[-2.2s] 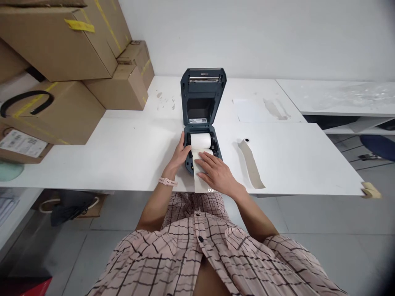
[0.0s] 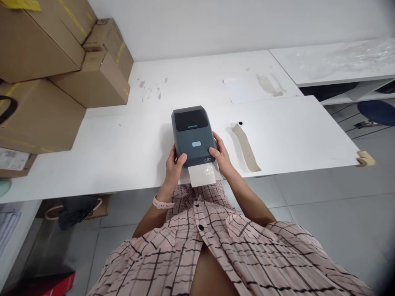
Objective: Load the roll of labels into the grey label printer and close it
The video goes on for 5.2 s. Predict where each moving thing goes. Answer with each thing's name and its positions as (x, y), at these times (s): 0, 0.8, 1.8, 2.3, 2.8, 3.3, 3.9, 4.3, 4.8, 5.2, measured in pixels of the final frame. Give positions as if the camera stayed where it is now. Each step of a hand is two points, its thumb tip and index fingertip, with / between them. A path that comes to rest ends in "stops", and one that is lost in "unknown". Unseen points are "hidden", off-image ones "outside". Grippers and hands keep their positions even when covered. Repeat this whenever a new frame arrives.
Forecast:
grey label printer with hinged lid: (193, 136) (192, 136) (194, 135) (190, 118) (189, 114) stops
large wide white label roll: (191, 132) (191, 132) (191, 132) (191, 132) (189, 131) (201, 126) (222, 114) stops
small narrow white label roll: (238, 127) (238, 127) (238, 127) (238, 127) (238, 127) (238, 127) (238, 127) (238, 127) (193, 134) (190, 138)
left hand: (186, 153)/(180, 141) (191, 174)/(191, 182) (176, 156)/(172, 139) (179, 132)/(172, 116) unknown
right hand: (209, 148)/(212, 131) (201, 154)/(197, 138) (230, 141)/(219, 132) (206, 77)/(205, 56) (190, 134)/(179, 116) (206, 138)/(185, 108) (220, 120)/(218, 101) (243, 130)/(238, 120) (196, 139)/(191, 132) (192, 140)/(185, 139)

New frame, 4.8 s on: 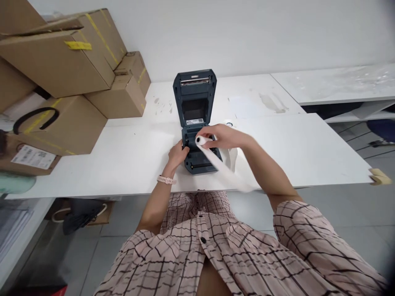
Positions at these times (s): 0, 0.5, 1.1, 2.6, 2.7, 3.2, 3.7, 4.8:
grey label printer with hinged lid: (197, 125) (197, 125) (197, 125) (201, 144) (200, 144) (200, 146) (202, 144) (198, 127)
left hand: (186, 148)/(188, 143) (188, 148)/(188, 141) (192, 145)/(190, 138) (191, 154)/(180, 145) (196, 156)/(187, 145) (191, 172)/(188, 171) (204, 180)/(201, 193) (188, 116)/(176, 98)
right hand: (204, 147)/(199, 141) (199, 149)/(193, 147) (206, 165)/(198, 161) (214, 152)/(220, 138) (214, 152)/(219, 139) (214, 152)/(217, 140) (210, 157)/(213, 141) (208, 104)/(215, 78)

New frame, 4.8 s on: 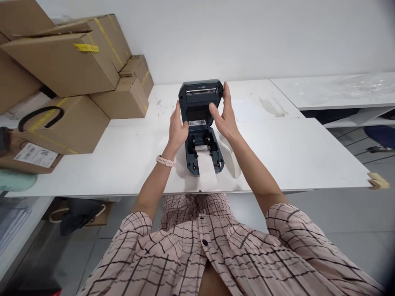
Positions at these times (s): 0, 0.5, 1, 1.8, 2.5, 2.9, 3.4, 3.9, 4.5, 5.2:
large wide white label roll: (230, 130) (230, 130) (230, 130) (230, 130) (230, 123) (202, 144) stops
small narrow white label roll: (201, 148) (201, 147) (201, 148) (251, 143) stops
left hand: (192, 118)/(180, 100) (194, 140)/(181, 118) (191, 150)/(184, 129) unknown
right hand: (212, 107)/(219, 82) (202, 146)/(200, 149) (205, 151)/(196, 147) (258, 143)/(257, 130) (228, 123)/(226, 113) (199, 152)/(194, 141) (203, 171)/(197, 158) (206, 170)/(199, 160) (204, 172)/(199, 163) (224, 77)/(211, 76)

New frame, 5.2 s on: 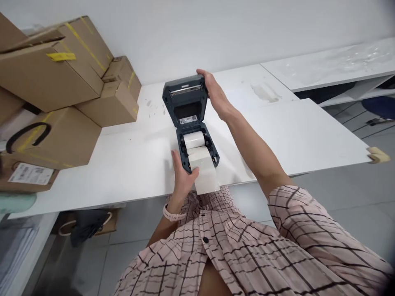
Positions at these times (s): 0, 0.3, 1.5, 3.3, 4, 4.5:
grey label printer with hinged lid: (191, 126) (191, 124) (196, 143) (192, 125) stops
large wide white label roll: (194, 140) (194, 140) (194, 140) (194, 140) (195, 141) (229, 121)
left hand: (197, 164)/(179, 146) (207, 167)/(210, 152) (192, 156)/(184, 146) (186, 147)/(177, 134) (182, 148)/(183, 143) (182, 148)/(183, 142)
right hand: (205, 68)/(193, 69) (207, 72)/(193, 74) (208, 152)/(212, 134) unknown

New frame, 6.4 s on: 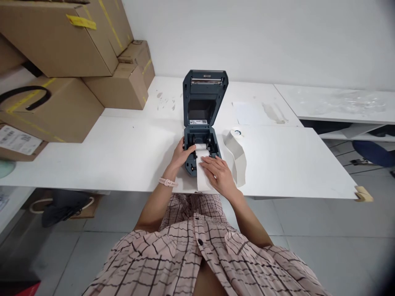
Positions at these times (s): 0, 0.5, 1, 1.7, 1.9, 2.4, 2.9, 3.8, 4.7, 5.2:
grey label printer with hinged lid: (203, 126) (203, 126) (204, 146) (202, 147) (203, 147) (205, 147) (207, 143) (202, 125) stops
small narrow white label roll: (201, 147) (200, 147) hidden hidden hidden hidden hidden (200, 146) (259, 148) (253, 148)
left hand: (195, 144)/(190, 135) (203, 169)/(183, 152) (182, 159)/(174, 150) (189, 171)/(186, 173) (206, 178)/(204, 193) (187, 174)/(189, 181) (188, 150)/(183, 132) (194, 148)/(187, 129) (188, 148)/(184, 129) (188, 147)/(183, 128)
right hand: (204, 168)/(196, 164) (235, 82)/(227, 71) (223, 142)/(217, 130) (215, 156)/(221, 140) (214, 156)/(220, 141) (203, 163)/(202, 148) (239, 148)/(230, 133) (202, 143)/(199, 145) (258, 153)/(261, 146) (247, 143)/(244, 125)

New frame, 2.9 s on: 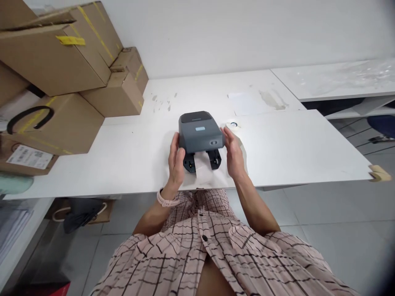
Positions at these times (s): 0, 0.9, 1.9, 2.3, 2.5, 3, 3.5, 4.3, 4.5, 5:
grey label printer with hinged lid: (201, 140) (196, 123) (196, 123) (196, 123) (196, 123) (196, 123) (196, 123) (196, 123) (196, 123) (199, 127)
large wide white label roll: (232, 127) (232, 127) (232, 127) (232, 127) (231, 128) (205, 130) (198, 141) stops
small narrow white label roll: hidden (197, 143) (256, 138) (251, 139) stops
left hand: (182, 148)/(176, 132) (191, 146)/(183, 128) (187, 146)/(180, 129) (187, 146)/(179, 128) (187, 146)/(179, 129) (187, 146)/(182, 129) (188, 144)/(182, 129) (192, 150)/(184, 138) (196, 161)/(184, 146) (193, 163)/(175, 149)
right hand: (232, 141)/(223, 127) (199, 140)/(196, 142) (257, 144)/(259, 136) (244, 134)/(240, 117) (234, 135)/(228, 121) (209, 141)/(202, 124) (197, 151)/(189, 137) (197, 179)/(191, 162) (218, 125)/(210, 111) (222, 92)/(206, 92)

